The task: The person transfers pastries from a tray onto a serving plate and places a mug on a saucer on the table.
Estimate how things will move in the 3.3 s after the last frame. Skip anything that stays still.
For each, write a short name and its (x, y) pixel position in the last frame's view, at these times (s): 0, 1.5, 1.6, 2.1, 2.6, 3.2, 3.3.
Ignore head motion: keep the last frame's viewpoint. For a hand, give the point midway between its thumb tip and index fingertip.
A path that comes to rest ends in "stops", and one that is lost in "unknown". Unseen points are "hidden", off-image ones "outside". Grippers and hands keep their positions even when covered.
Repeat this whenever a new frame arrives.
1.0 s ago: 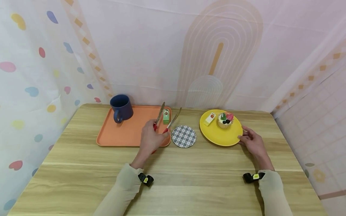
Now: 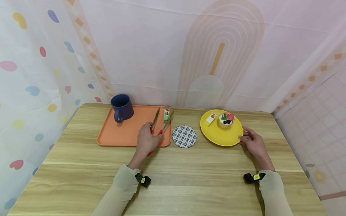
green cake slice: (167, 116) (165, 114) (165, 114) (164, 114) (167, 113) (173, 114) (175, 115)
left hand: (151, 130) (151, 130) (151, 130) (151, 130) (153, 130) (158, 131) (159, 131)

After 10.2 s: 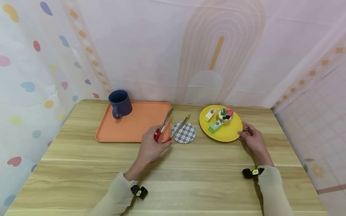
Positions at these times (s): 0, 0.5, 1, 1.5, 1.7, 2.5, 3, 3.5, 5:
red-handled metal tongs: (164, 137) (152, 137) (142, 139) (129, 143) (124, 144) (112, 150) (112, 155) stops
left hand: (160, 134) (148, 134) (139, 136) (126, 139) (121, 140) (110, 147) (109, 154) (107, 152) (100, 123)
right hand: (231, 126) (231, 126) (231, 126) (231, 126) (231, 126) (232, 126) (231, 126) (232, 126) (224, 121)

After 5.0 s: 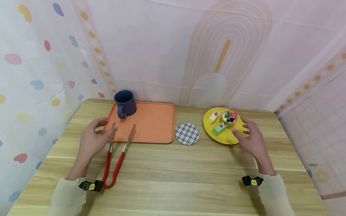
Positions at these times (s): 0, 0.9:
left hand: (106, 122) (108, 110)
right hand: (228, 123) (200, 130)

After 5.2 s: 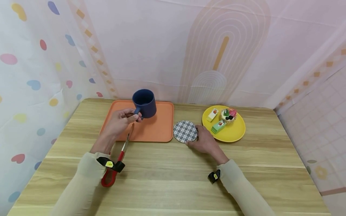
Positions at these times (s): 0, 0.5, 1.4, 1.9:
dark blue mug: (144, 104) (152, 104) (165, 109) (174, 114)
left hand: (132, 115) (139, 115) (153, 120) (161, 125)

